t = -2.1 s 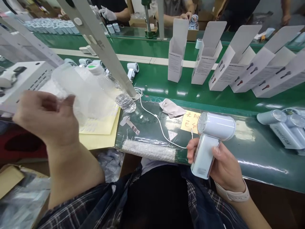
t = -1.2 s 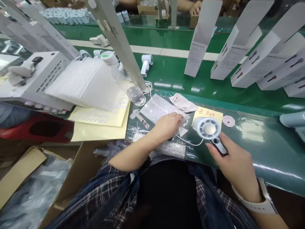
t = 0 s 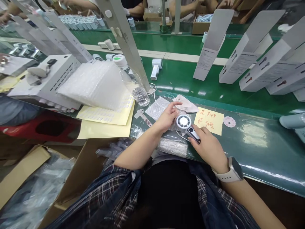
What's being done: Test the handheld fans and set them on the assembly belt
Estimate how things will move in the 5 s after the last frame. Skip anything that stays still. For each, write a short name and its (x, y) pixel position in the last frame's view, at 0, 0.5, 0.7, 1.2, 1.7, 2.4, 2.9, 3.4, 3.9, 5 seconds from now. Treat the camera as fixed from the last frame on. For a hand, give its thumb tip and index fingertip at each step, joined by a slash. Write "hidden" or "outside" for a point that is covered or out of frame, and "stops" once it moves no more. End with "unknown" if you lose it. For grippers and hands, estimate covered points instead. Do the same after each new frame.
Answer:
light blue handheld fan: (187, 127) (204, 137) (198, 141) (244, 39) (238, 33) (236, 43) hidden hidden hidden hidden
bubble wrap pouch: (160, 110) (186, 108) (196, 141) (244, 37) (238, 31) (236, 42) (240, 41) (244, 40) hidden hidden
light blue handheld fan: (156, 68) (156, 68) (156, 68) (156, 68) (156, 68) (156, 68) (156, 68) (172, 63) (155, 66) (183, 100)
light blue handheld fan: hidden hidden hidden hidden hidden hidden (142, 57) (142, 57) (163, 65) (202, 91)
white charging cable: (155, 119) (155, 119) (155, 119) (155, 119) (155, 119) (155, 119) (155, 119) (155, 119) (180, 122) (178, 134)
left hand: (179, 113)/(182, 106) (189, 119)/(205, 100) (179, 98)/(184, 71) (179, 116)/(183, 111) (184, 124)/(188, 115) (185, 123)/(188, 113) (133, 105)/(135, 101) (185, 72)/(180, 65) (166, 70)/(157, 67) (162, 86)/(190, 103)
right hand: (191, 136)/(191, 125) (205, 145)/(189, 140) (203, 142)/(220, 113) (254, 44)/(255, 38) (239, 46)/(237, 39) (238, 31)/(246, 30) (232, 48)/(238, 52) (206, 119)/(211, 123) (207, 123)/(208, 128) (190, 134)/(192, 143)

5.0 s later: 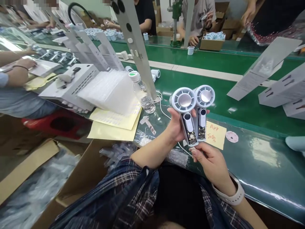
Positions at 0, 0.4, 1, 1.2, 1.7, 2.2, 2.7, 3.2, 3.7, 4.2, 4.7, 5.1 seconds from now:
light blue handheld fan: (186, 114) (182, 116) (175, 122) (156, 108) (162, 123) (173, 131) (173, 132) (186, 148) (204, 132) (204, 133) (195, 130) (190, 131)
light blue handheld fan: (203, 109) (192, 109) (189, 112) (170, 101) (174, 122) (181, 130) (180, 133) (195, 122) (239, 147) (225, 143) (216, 141) (212, 141)
white charging cable: (180, 145) (169, 145) (161, 115) (178, 147) (169, 117) stops
small pale cleaning cloth: (188, 115) (188, 115) (188, 115) (188, 115) (196, 113) (209, 134) (199, 133) (182, 119) stops
left hand: (169, 103)/(193, 117) (167, 116)/(190, 122) (158, 122)/(184, 129) (138, 107)/(167, 114) (150, 118)/(171, 133) (162, 123)/(183, 144) (161, 124)/(179, 143) (180, 156)/(185, 141) (212, 151)/(208, 133) (207, 151)/(202, 136) (199, 147)/(196, 134) (197, 139)/(192, 131)
right hand: (191, 146)/(193, 155) (192, 143)/(190, 153) (194, 143)/(192, 154) (191, 149)/(193, 158) (200, 110)/(195, 110) (199, 124)/(200, 108) (196, 116)/(187, 118) (189, 145)/(190, 134) (224, 156)/(221, 147) (213, 150)/(211, 142) (208, 149)/(207, 143) (208, 146)/(205, 143)

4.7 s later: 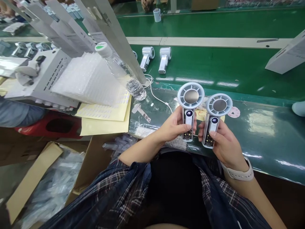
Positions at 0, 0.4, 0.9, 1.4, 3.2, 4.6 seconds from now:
light blue handheld fan: (190, 109) (185, 112) (181, 109) (172, 111) (176, 114) (241, 109)
light blue handheld fan: (215, 118) (212, 120) (209, 115) (197, 110) hidden (280, 122)
left hand: (196, 128)/(192, 114) (193, 120)/(188, 112) (187, 117)/(183, 112) (167, 112)/(181, 111) (170, 117)/(187, 121) (256, 114)/(245, 104)
right hand: (207, 129)/(205, 122) (207, 126)/(203, 123) (203, 120)/(200, 118) (193, 116)/(188, 110) unknown

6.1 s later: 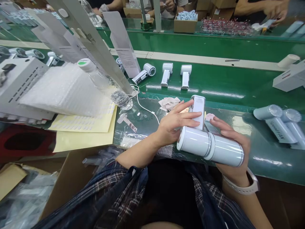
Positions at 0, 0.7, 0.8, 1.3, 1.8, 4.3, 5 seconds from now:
light blue handheld fan: (195, 130) (144, 126) (145, 111) (104, 125) (108, 98) (247, 114) (247, 114)
light blue handheld fan: (223, 148) hidden hidden hidden (279, 134) (268, 120) (268, 120)
light blue handheld fan: (185, 75) (185, 75) (185, 75) (185, 75) (185, 75) (206, 73) (193, 98)
light blue handheld fan: (166, 74) (166, 74) (166, 74) (166, 74) (166, 74) (166, 74) (179, 110)
left hand: (197, 129)/(198, 127) (135, 149)/(159, 119) (141, 124)/(155, 105) (122, 105)/(116, 86) (125, 110)/(136, 82) unknown

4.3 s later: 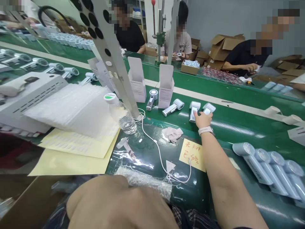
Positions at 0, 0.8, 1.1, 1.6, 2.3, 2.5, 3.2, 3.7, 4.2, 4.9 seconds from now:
light blue handheld fan: (208, 110) (203, 142) (197, 143) (174, 135) (171, 136) (168, 137) (136, 127) (162, 155) (167, 178) (169, 196)
light blue handheld fan: (194, 111) (188, 151) (183, 143) (159, 144) (158, 147) (151, 144) (117, 142) (144, 158) (150, 175) (157, 187)
white charging cable: (160, 158) (160, 158) (173, 174) (162, 181) (149, 164) (156, 185) (160, 173) (154, 183) stops
small pale cleaning cloth: (172, 134) (172, 134) (172, 134) (172, 134) (172, 134) (172, 134) (172, 134) (178, 137) (182, 156) (184, 183)
right hand: (193, 114)/(199, 113) (188, 174)/(194, 152) (196, 165)/(197, 166) (179, 173)/(181, 177) (168, 175)/(165, 184) (172, 176)/(170, 185) (178, 178)/(183, 183) (183, 137)/(179, 139) (176, 150)/(170, 145) (160, 168)/(155, 161)

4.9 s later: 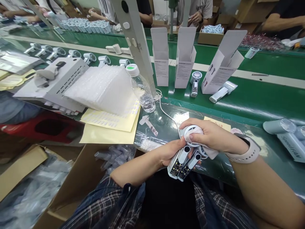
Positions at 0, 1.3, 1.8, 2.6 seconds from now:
light blue handheld fan: (194, 159) (172, 130) (170, 136) (228, 123)
light blue handheld fan: (185, 149) (161, 129) (154, 137) (210, 143)
light blue handheld fan: (223, 92) (242, 110) (158, 109) (158, 109)
light blue handheld fan: (195, 83) (195, 83) (205, 83) (171, 123)
small pale cleaning cloth: (209, 150) (192, 135) (192, 135) hidden
left hand: (180, 136)/(189, 158) (153, 122)/(167, 136) (139, 133)/(160, 145) (195, 151)/(194, 132)
right hand: (185, 136)/(178, 131) (245, 114)/(246, 113) (196, 96)/(200, 92) (209, 153)/(207, 138)

